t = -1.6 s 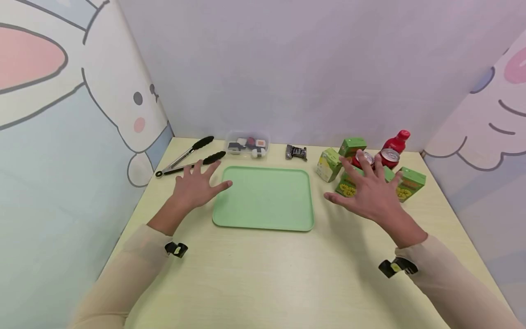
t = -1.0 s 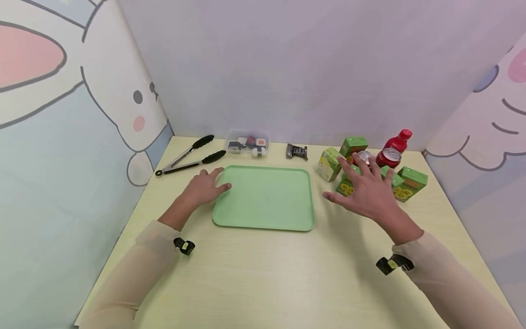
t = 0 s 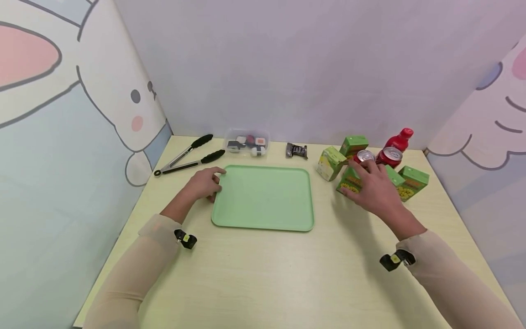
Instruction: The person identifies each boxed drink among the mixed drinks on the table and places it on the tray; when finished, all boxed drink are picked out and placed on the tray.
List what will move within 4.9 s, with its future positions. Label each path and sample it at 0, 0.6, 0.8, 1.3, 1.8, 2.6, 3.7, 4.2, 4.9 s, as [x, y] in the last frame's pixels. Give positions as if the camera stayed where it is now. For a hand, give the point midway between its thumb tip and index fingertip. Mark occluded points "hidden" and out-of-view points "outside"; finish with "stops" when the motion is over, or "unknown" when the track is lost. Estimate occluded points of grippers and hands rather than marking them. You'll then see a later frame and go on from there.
green juice box with yellow flowers: [349, 183] [349, 184] [349, 184] [350, 184] [348, 185] [327, 177] [264, 172] [243, 173] [240, 173]
right hand: [349, 176] [353, 176] [354, 176] [351, 176] [350, 177] [324, 170] [257, 165] [233, 167] [229, 167]

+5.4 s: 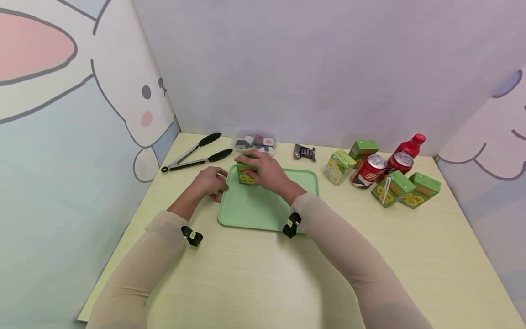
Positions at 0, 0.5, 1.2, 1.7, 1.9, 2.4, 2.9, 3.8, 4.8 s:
pale green and white drink box: [339, 167] [339, 167] [339, 167] [339, 167] [339, 167] [337, 168] [337, 169] [328, 162] [287, 171]
right hand: [238, 166] [244, 163] [303, 152] [334, 153] [336, 155] [336, 157] [335, 158] [324, 152] [281, 163]

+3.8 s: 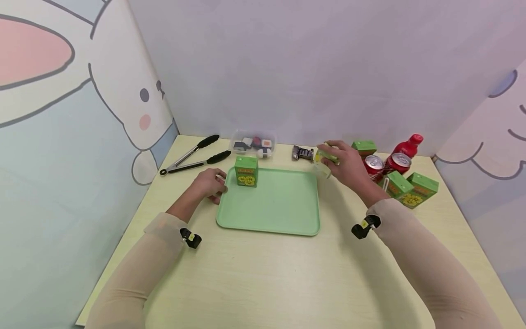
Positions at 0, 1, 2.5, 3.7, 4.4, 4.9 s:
pale green and white drink box: [325, 163] [285, 172] [274, 177] stops
right hand: [322, 153] [279, 164] [267, 173] [267, 172] [281, 164] [320, 149]

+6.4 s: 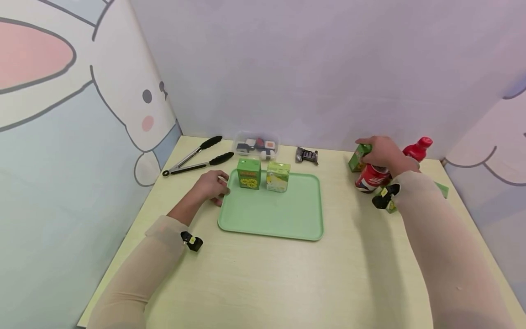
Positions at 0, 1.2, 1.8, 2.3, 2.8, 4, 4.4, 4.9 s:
green juice box with yellow flowers: [359, 158] [354, 154] [345, 153] [333, 155] [322, 163] [304, 180] stops
right hand: [363, 151] [352, 144] [342, 143] [329, 145] [316, 153] [297, 170] stops

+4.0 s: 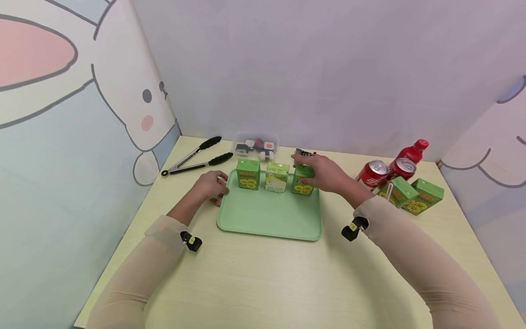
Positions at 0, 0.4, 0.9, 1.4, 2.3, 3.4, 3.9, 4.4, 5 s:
right hand: [296, 171] [296, 171] [299, 170] [322, 163] [398, 169] [427, 190] [425, 186] [425, 188] [430, 187]

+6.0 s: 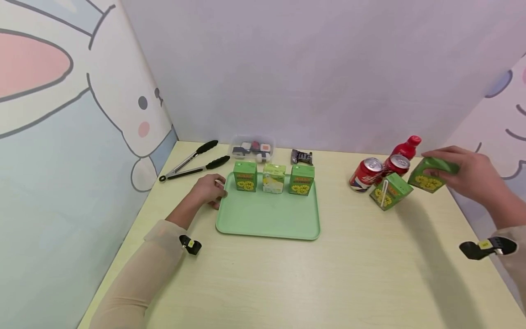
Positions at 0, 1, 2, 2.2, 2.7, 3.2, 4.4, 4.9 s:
green juice box with yellow flowers: [432, 175] [389, 157] [314, 174] [302, 180] [273, 191] [256, 197] [244, 198] [244, 198]
right hand: [433, 166] [387, 151] [305, 167] [292, 174] [260, 187] [242, 193] [230, 194] [230, 194]

